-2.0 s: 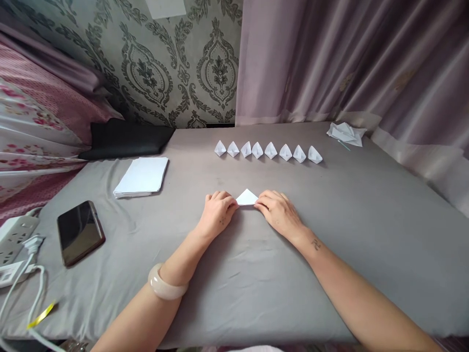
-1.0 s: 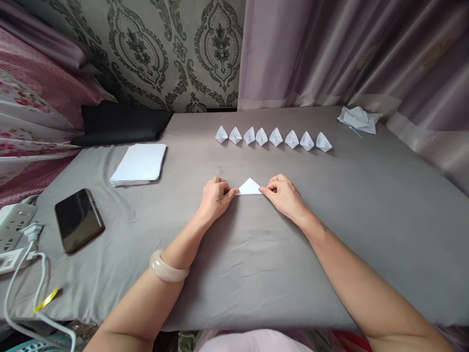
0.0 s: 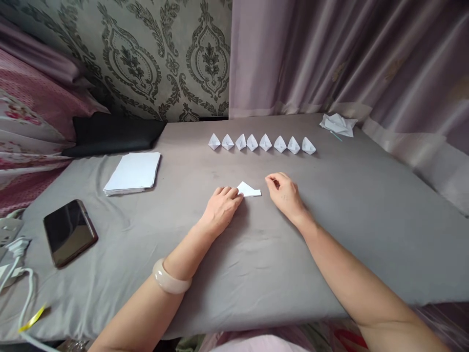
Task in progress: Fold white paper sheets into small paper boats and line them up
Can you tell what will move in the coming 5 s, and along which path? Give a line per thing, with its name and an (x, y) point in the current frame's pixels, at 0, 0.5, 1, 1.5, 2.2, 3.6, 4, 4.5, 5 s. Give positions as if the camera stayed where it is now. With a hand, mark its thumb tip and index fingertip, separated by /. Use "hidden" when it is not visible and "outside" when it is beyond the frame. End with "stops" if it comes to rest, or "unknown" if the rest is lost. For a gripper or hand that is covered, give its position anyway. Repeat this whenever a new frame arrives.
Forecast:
folded white paper sheet: (245, 191) (244, 190) (243, 188) (244, 190) (247, 186) (245, 198) (252, 202) (259, 208) (257, 209)
left hand: (235, 201)/(244, 197) (227, 211)/(233, 212) (228, 205)/(237, 196) (238, 200)/(238, 199) (238, 193)/(238, 193) (246, 192)/(245, 188) (252, 195)/(253, 192) (253, 200)/(255, 199) (250, 195)/(253, 194)
right hand: (264, 181)/(261, 184) (238, 210)/(234, 195) (238, 208)/(235, 197) (256, 200)/(255, 197) (255, 190)/(253, 184) (251, 192)/(249, 189) (257, 194)/(256, 189) (256, 194)/(252, 193) (257, 195)/(253, 196)

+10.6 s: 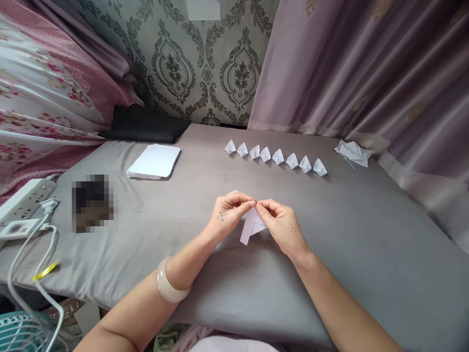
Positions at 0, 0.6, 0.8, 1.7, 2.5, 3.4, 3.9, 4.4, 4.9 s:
folded white paper sheet: (251, 224) (255, 233) (262, 237) (262, 200) (253, 212) (256, 208) (256, 205) (257, 205) (258, 209)
left hand: (257, 203)/(255, 205) (256, 204)/(249, 212) (259, 206)/(250, 218) (248, 195)/(249, 210) (254, 199)/(257, 200) (255, 199)/(262, 197) (254, 198)/(260, 194) (256, 199)/(261, 195) (257, 201)/(263, 195)
right hand: (256, 205)/(253, 209) (255, 209)/(259, 220) (254, 212)/(258, 223) (258, 204)/(256, 207) (259, 205)/(252, 196) (260, 203)/(257, 200) (261, 204)/(260, 203) (262, 205)/(261, 199) (262, 206)/(253, 197)

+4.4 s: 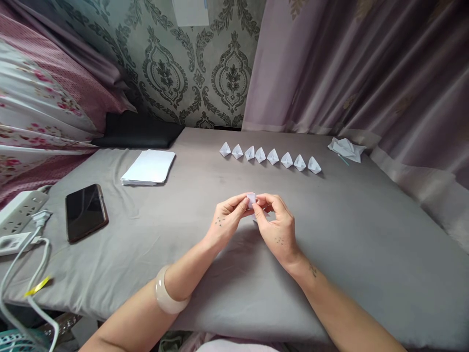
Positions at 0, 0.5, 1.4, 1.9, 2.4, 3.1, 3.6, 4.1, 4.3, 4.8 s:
folded white paper sheet: (253, 205) (254, 210) (255, 212) (254, 224) (252, 228) (242, 227) (250, 226) (255, 228) (256, 223) (262, 216)
left hand: (250, 200)/(256, 195) (252, 202)/(258, 196) (255, 205)/(260, 200) (252, 201)/(251, 204) (252, 204)/(251, 209) (246, 199)/(244, 205) (253, 203)/(250, 207) (254, 205)/(250, 208) (253, 202)/(252, 205) (260, 211)/(261, 211)
right hand: (258, 205)/(256, 200) (258, 206)/(248, 198) (256, 204)/(254, 210) (254, 204)/(252, 203) (256, 206)/(251, 209) (253, 215)/(241, 208) (251, 205)/(248, 210) (252, 208)/(252, 211) (256, 206)/(255, 207) (263, 201)/(263, 202)

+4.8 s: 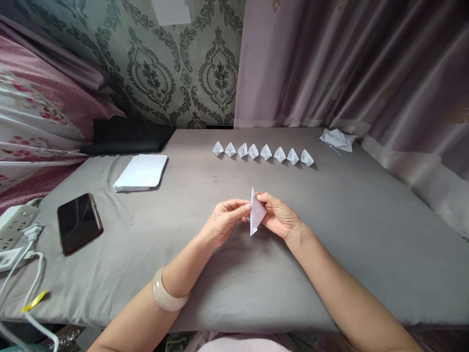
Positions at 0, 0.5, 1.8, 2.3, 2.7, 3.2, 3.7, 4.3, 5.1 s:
folded white paper sheet: (256, 212) (252, 214) (241, 205) (237, 210) (243, 218) (246, 217) (250, 211) (252, 211) (248, 209)
left hand: (253, 207)/(255, 207) (254, 211)/(249, 208) (242, 205)/(242, 200) (237, 208)/(235, 198) (241, 211)/(244, 207) (243, 213)/(243, 202) (239, 209)/(252, 205) (245, 211)/(252, 203) (248, 204)/(248, 204)
right hand: (256, 197)/(257, 198) (250, 199)/(247, 199) (251, 206)/(247, 207) (255, 207)/(244, 201) (251, 201)/(244, 202) (253, 198)/(250, 204) (254, 193)/(249, 203) (254, 195)/(248, 205) (250, 203)/(245, 207)

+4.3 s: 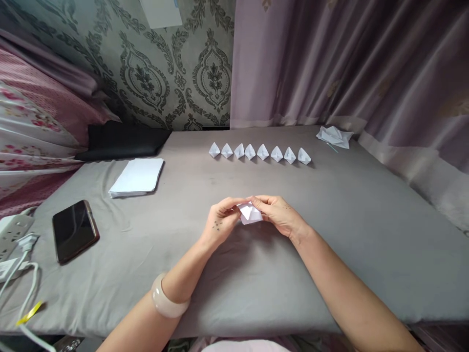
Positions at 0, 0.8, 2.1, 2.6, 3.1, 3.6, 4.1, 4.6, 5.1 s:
folded white paper sheet: (249, 212) (246, 210) (240, 204) stops
left hand: (242, 213)/(249, 204) (245, 205)/(245, 205) (237, 199)/(235, 204) (231, 209)/(238, 208) (238, 215)/(236, 214) (232, 206)/(233, 209) (229, 203)/(232, 207) (232, 203)/(230, 207) (230, 205)/(243, 205)
right hand: (251, 196)/(245, 207) (247, 204)/(242, 208) (244, 200)/(242, 201) (250, 206)/(236, 201) (256, 213)/(242, 209) (250, 207)/(245, 208) (250, 200)/(248, 206) (248, 200)/(251, 205) (256, 195)/(251, 195)

